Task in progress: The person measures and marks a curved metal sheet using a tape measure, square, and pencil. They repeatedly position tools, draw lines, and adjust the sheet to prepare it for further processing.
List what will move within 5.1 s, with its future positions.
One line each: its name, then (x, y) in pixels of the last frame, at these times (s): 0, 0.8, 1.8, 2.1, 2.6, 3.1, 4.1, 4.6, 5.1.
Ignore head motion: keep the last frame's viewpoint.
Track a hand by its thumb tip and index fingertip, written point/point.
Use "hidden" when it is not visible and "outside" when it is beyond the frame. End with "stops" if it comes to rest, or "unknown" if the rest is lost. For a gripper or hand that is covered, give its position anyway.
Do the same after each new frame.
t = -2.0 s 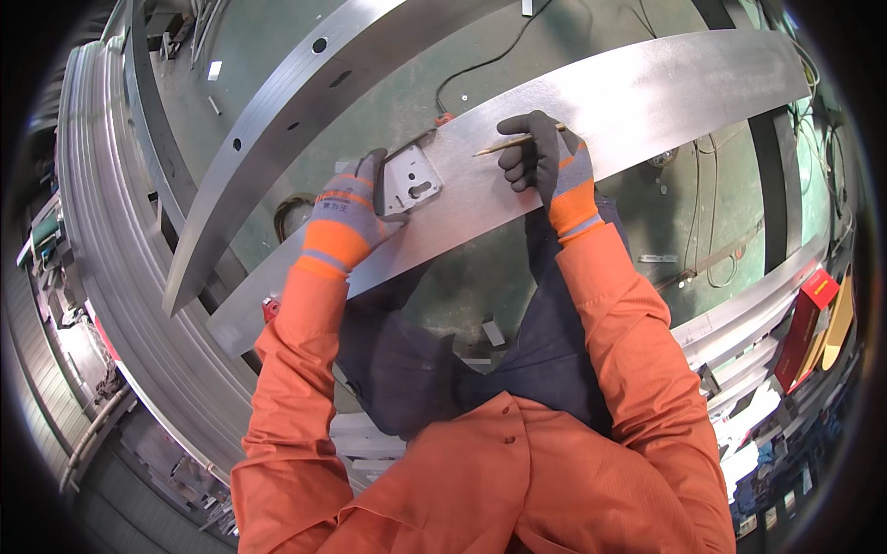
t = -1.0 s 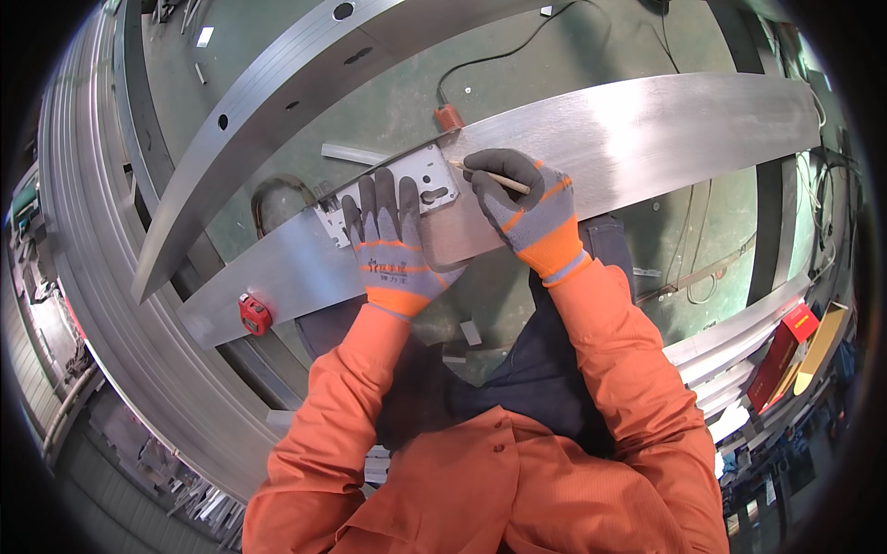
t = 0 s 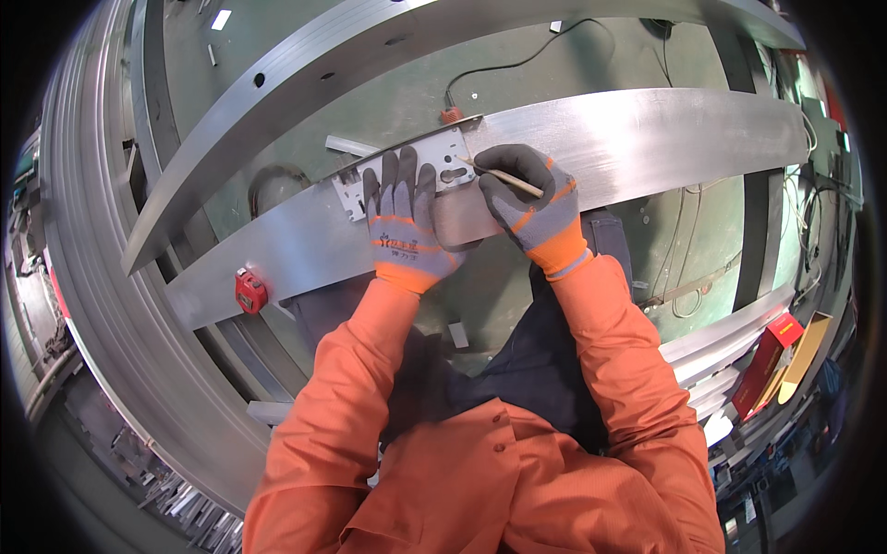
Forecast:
silver mortise lock body: (406, 170) (413, 164) (418, 158) (420, 157) (420, 157) (419, 157) (418, 160) (420, 158) (426, 155)
wooden pencil: (502, 175) (493, 165) (477, 143) (485, 153) (498, 171) (503, 168) (494, 170) (501, 167) (470, 179)
left hand: (477, 232)/(431, 161) (483, 226)/(439, 157) (483, 226)/(450, 157) (480, 229)/(452, 159) (480, 226)/(450, 156) (478, 226)/(450, 157) (479, 218)/(447, 160) (481, 232)/(449, 157) (484, 225)/(459, 157)
right hand: (485, 180)/(483, 164) (471, 172)/(474, 163) (474, 156)/(485, 142) (473, 168)/(477, 154) (487, 180)/(487, 163) (487, 173)/(488, 162) (473, 182)/(476, 165) (488, 173)/(491, 161) (442, 180)/(445, 165)

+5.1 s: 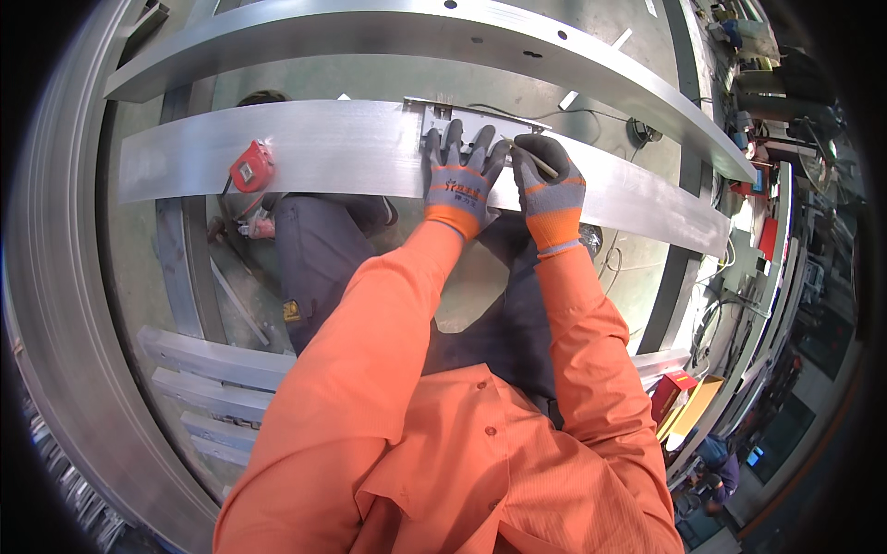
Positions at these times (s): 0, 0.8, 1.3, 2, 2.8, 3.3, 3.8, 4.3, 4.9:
silver mortise lock body: (480, 136) (476, 135) (466, 131) (474, 127) (458, 120) (440, 127) (452, 123) stops
wooden pencil: (535, 159) (490, 144) (489, 146) (488, 149) (467, 104) (465, 108) (464, 111) (463, 115) (472, 119)
left hand: (495, 208)/(504, 149) (479, 212)/(467, 153) (467, 214)/(466, 162) (463, 209)/(460, 169) (470, 209)/(471, 184) (472, 202)/(474, 179) (477, 207)/(480, 184) (475, 205)/(477, 181) (471, 211)/(473, 188)
right hand: (517, 151)/(520, 143) (470, 143)/(474, 140) (463, 137)/(475, 137) (468, 153)/(473, 144) (451, 112)/(452, 99) (431, 127)/(440, 115) (442, 147)/(444, 134) (447, 131)/(454, 124) (452, 129)/(457, 126)

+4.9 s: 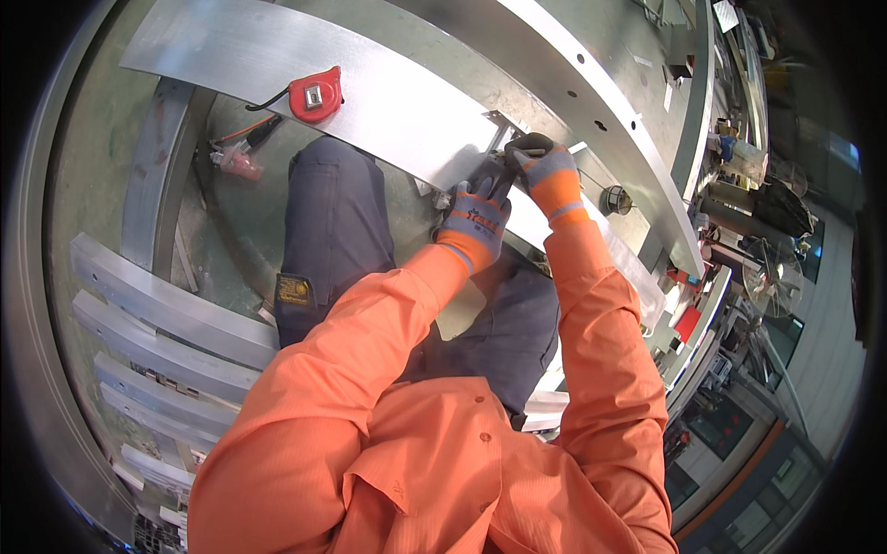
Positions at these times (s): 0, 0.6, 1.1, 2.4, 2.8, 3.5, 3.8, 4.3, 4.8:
silver mortise lock body: (507, 148) (511, 144) (512, 143) (527, 164) (510, 157) (524, 164) (593, 257) (624, 323) (599, 355)
wooden pencil: (528, 152) (515, 172) (516, 171) hidden (554, 145) (564, 156) (627, 265) (599, 309) (575, 343)
red tape measure: (315, 96) (315, 96) (315, 96) (315, 96) (315, 96) outside outside outside outside
long aluminium beam: (450, 140) (450, 140) (450, 140) (450, 140) (450, 140) (450, 140) (450, 140) (479, 174) (499, 200)
left hand: (487, 229)/(493, 209) (494, 229)/(500, 206) (493, 228)/(499, 206) (488, 227)/(496, 202) (449, 201)/(453, 167) outside outside (420, 67)/(381, 54) (372, 141)/(402, 75)
right hand: (508, 152)/(510, 151) (504, 171)/(507, 161) (504, 172)/(503, 159) (572, 143)/(567, 133) (513, 192)/(541, 143) (526, 198)/(553, 159) (574, 284)/(619, 265) (610, 343)/(613, 316) (613, 366)/(608, 339)

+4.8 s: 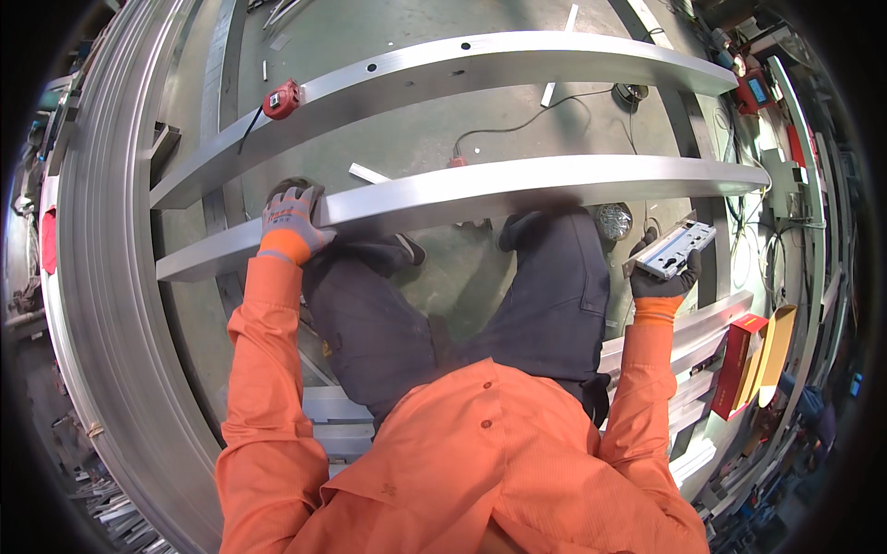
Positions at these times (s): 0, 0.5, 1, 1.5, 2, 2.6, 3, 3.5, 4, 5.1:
silver mortise lock body: (674, 249) (674, 248) (672, 250) (582, 247) (527, 300) (449, 216) (452, 207) (447, 203) (449, 208) (455, 205)
wooden pencil: (640, 255) (638, 246) (642, 249) hidden hidden hidden hidden hidden (577, 186) (502, 192)
long aluminium beam: (467, 191) (489, 198) (490, 179) stops
left hand: (328, 235)/(314, 187) (350, 275)/(329, 224) (353, 258)/(337, 216) (356, 255)/(341, 212) (485, 305)/(529, 254) (443, 240)/(438, 189) (448, 234)/(444, 172) (438, 232)/(439, 173) (447, 230)/(433, 186) (445, 228)/(434, 184)
right hand: (694, 251)/(674, 226) (690, 248)/(670, 229) (688, 251)/(673, 229) (617, 256)/(571, 239) (543, 270)/(509, 282) (633, 214)/(624, 210) (632, 182)/(620, 182) (625, 170)/(612, 171) (554, 201)/(561, 180) (506, 229)/(502, 210)

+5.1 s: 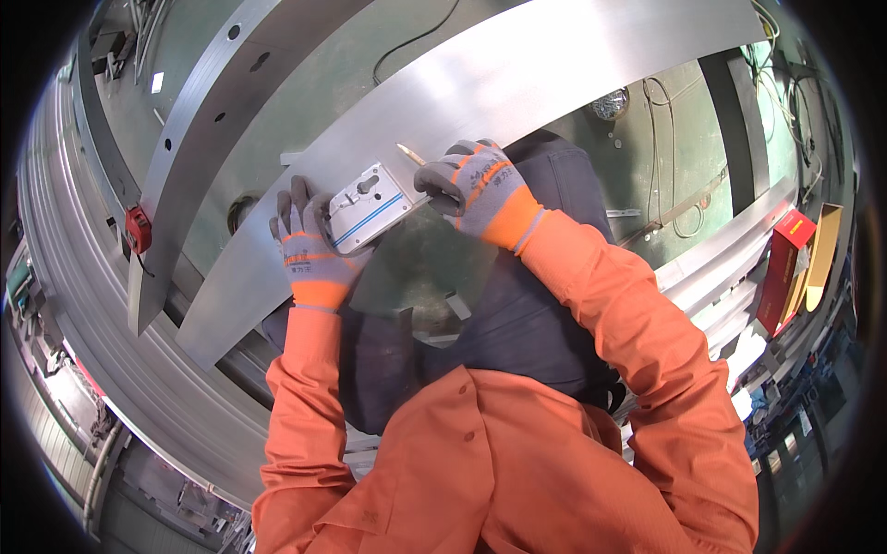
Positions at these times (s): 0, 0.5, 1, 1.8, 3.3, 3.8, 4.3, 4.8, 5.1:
wooden pencil: (420, 161) (414, 163) (415, 162) (415, 156) (423, 170) (423, 168) (429, 164) (410, 176) (411, 171)
left hand: (372, 237)/(331, 196) (364, 235)/(326, 194) (364, 236)/(325, 196) (364, 237)/(325, 181) (364, 241)/(333, 159) (364, 243)/(333, 159) (368, 239)/(336, 157) (378, 228)/(345, 149) (377, 226)/(345, 149)
right hand: (445, 208)/(430, 186) (437, 209)/(424, 189) (437, 210)/(424, 187) (434, 203)/(424, 183) (414, 180)/(408, 169) (418, 179)/(411, 167) (414, 175)/(416, 165) (393, 183)/(389, 173) (392, 179)/(392, 168)

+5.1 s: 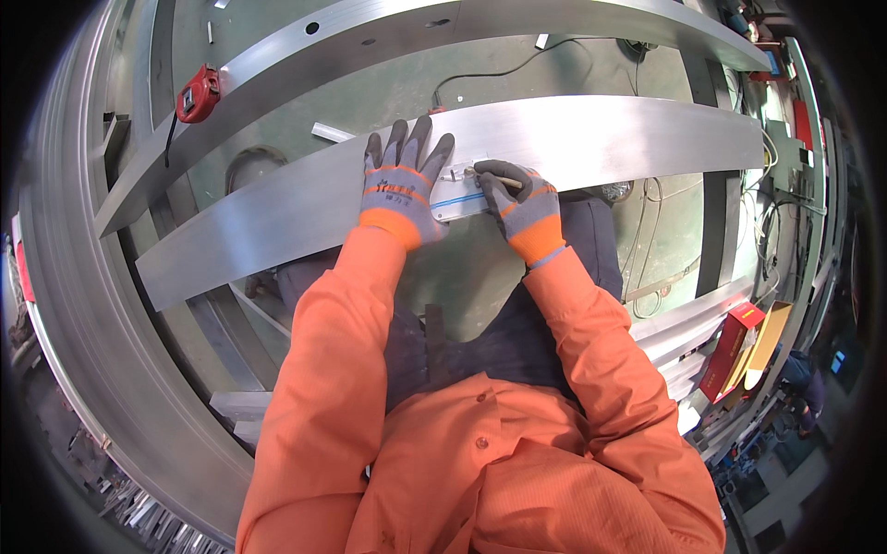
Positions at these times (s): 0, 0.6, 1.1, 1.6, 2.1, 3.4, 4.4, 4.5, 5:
wooden pencil: (499, 179) (489, 159) (500, 151) (496, 162) (515, 178) (503, 173) (501, 156) stops
right hand: (482, 179)/(481, 171) (473, 166)/(493, 158) (483, 160)/(503, 155) (485, 166)/(498, 160) (503, 181)/(499, 165) (493, 179)/(491, 167) (485, 158)/(494, 163) (483, 158)/(491, 164) (474, 163)/(487, 164)

